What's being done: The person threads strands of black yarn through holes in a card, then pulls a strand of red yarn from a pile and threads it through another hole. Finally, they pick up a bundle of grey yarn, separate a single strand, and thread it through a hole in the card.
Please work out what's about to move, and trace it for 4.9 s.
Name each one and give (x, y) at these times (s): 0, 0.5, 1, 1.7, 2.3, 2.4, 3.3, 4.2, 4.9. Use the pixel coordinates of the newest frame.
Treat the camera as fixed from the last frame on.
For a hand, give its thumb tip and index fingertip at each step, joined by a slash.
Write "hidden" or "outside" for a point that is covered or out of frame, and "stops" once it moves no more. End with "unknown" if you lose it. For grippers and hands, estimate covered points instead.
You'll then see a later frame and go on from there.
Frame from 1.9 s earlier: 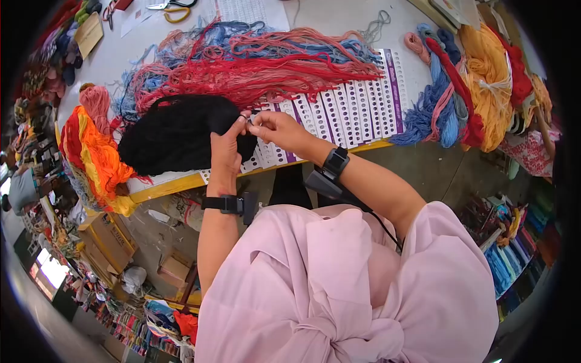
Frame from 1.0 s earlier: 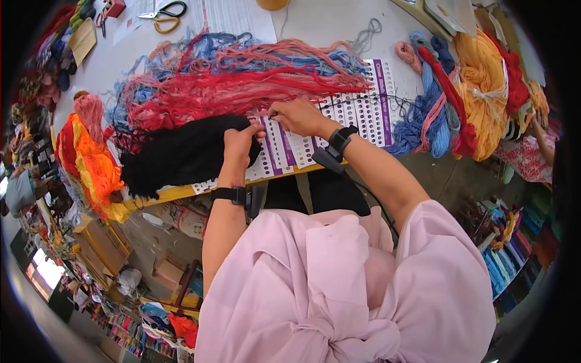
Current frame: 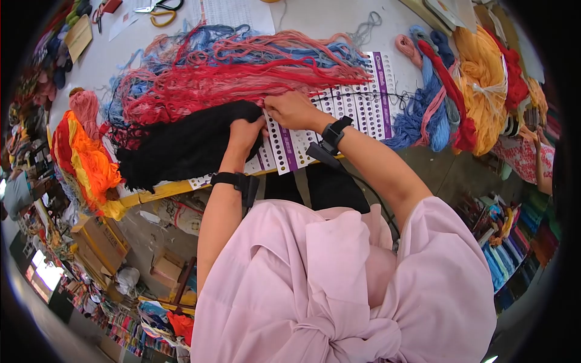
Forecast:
black yarn bundle: (189, 145) (186, 145) (157, 150) (183, 142) (157, 148) (137, 170) (203, 141) (192, 142) (190, 139)
black yarn strand: (347, 95) (345, 101) (223, 121) hidden hidden hidden hidden hidden hidden
black yarn strand: hidden hidden hidden hidden (336, 100) (399, 97) (369, 82) (261, 108) hidden
left hand: (265, 118)/(267, 119) (259, 116)/(261, 114) (113, 141)/(114, 131) (229, 110)/(243, 101) (109, 172)/(114, 142) (90, 210)/(87, 187) (281, 114)/(283, 116) (227, 97)/(233, 100) (245, 110)/(259, 102)
right hand: (271, 111)/(271, 108) (271, 113)/(273, 113) (275, 109)/(272, 110) (254, 121)/(254, 125) (417, 79)/(413, 74) (470, 103)/(471, 108) (292, 103)/(292, 100) (291, 103)/(291, 107) (273, 113)/(274, 115)

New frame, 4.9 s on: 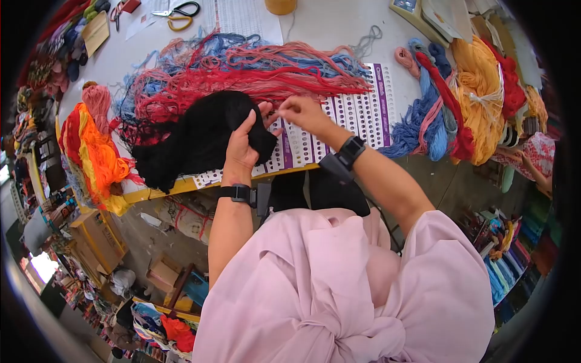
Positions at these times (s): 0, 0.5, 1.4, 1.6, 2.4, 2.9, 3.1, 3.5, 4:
black yarn bundle: (200, 136) (187, 147) (182, 154) (196, 144) (167, 156) (220, 136) stops
black yarn strand: hidden hidden hidden (274, 121) (429, 114) (373, 85) stops
left hand: (253, 112)/(266, 106) (249, 113)/(261, 109) (276, 118)/(269, 108) (257, 116)/(253, 106) (110, 168)/(113, 160) (294, 113)/(293, 111) (300, 114)/(294, 122) (297, 112)/(299, 120) (292, 114)/(289, 118)
right hand: (279, 116)/(279, 118) (264, 131)/(264, 132) (285, 125)/(281, 127) (291, 125)/(290, 127) (505, 138)/(504, 142) (312, 107)/(298, 91) (314, 104)/(306, 96) (307, 107)/(307, 106) (305, 110)/(307, 108)

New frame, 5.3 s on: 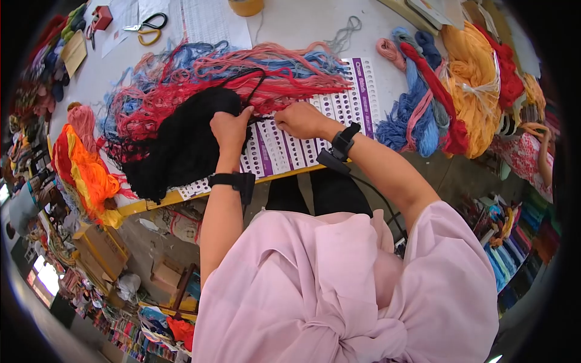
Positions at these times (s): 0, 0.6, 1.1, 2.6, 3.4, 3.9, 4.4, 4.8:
black yarn bundle: (186, 141) (181, 143) (170, 143) (191, 146) (181, 140) (204, 140) stops
black yarn strand: (254, 80) (225, 99) (226, 99) hidden hidden hidden hidden hidden
black yarn strand: hidden hidden hidden (257, 129) (404, 91) (362, 84) stops
left hand: (246, 107)/(235, 110) (167, 106)/(171, 109) (202, 102)/(201, 107) (235, 119)/(250, 112) (223, 122)/(227, 125) (277, 121)/(279, 120) (280, 116)/(279, 123) (274, 121)/(267, 125)
right hand: (281, 125)/(283, 124) (282, 125)/(283, 125) (282, 125)/(284, 126) (265, 127)/(263, 131) (378, 85)/(373, 84) (293, 110)/(292, 109) stops

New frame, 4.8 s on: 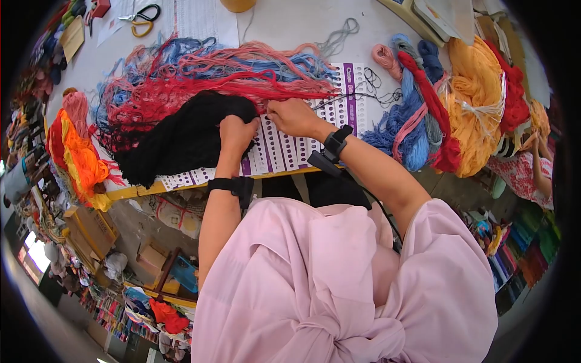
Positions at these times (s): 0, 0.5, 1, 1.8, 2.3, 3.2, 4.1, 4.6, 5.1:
black yarn bundle: (186, 136) (189, 139) (102, 184) (115, 229) (120, 235) (110, 238) stops
black yarn strand: (350, 94) (351, 100) (209, 127) hidden hidden hidden hidden hidden hidden
left hand: (255, 123)/(248, 126) (268, 125)/(266, 127) (76, 172)/(80, 165) (88, 206)/(92, 203) (96, 215)/(100, 212) (94, 215)/(102, 216) (108, 216)/(107, 208) (107, 224)/(105, 213) (108, 218)/(108, 210)

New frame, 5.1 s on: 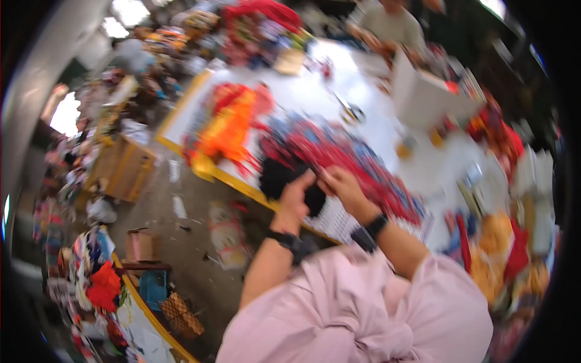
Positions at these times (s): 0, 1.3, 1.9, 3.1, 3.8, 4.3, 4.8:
black yarn bundle: (287, 184) (314, 177) (305, 167) (344, 182) (373, 177) (350, 207) (349, 206)
black yarn strand: hidden (351, 191) (420, 222) (427, 229) (437, 223) (437, 229) (436, 231)
left hand: (313, 172)/(318, 170) (345, 186)/(348, 177) (263, 138)/(275, 127) (365, 164)/(363, 163) (368, 170)/(373, 172) (390, 222)/(389, 224) (389, 224)/(386, 227)
right hand: (324, 173)/(322, 180) (359, 191)/(356, 194) (482, 236)/(481, 242) (386, 227)/(385, 225) (404, 220)/(405, 219) (399, 222)/(398, 223) (398, 224)/(398, 223)

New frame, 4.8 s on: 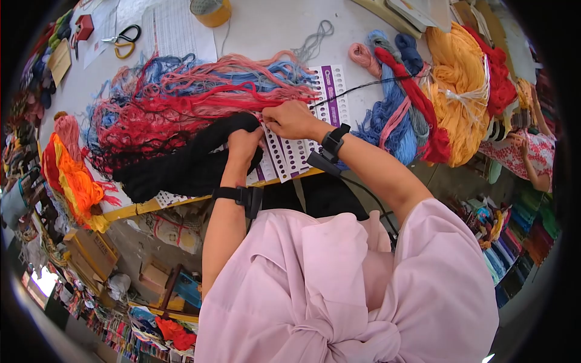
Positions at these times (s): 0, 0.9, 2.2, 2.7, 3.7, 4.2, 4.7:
black yarn bundle: (189, 163) (152, 166) (133, 234) (125, 242) (128, 256) (128, 249) (129, 247)
black yarn strand: (347, 92) (223, 131) hidden hidden hidden hidden hidden
left hand: (262, 128)/(261, 134) (103, 153)/(103, 142) (137, 211)/(138, 196) (110, 225)/(120, 223) unknown
right hand: (271, 124)/(271, 121) (270, 125)/(271, 122) (149, 208)/(154, 210) (137, 234)/(136, 215) (141, 240)/(128, 233) (143, 233)/(131, 225) (143, 226)/(129, 219)

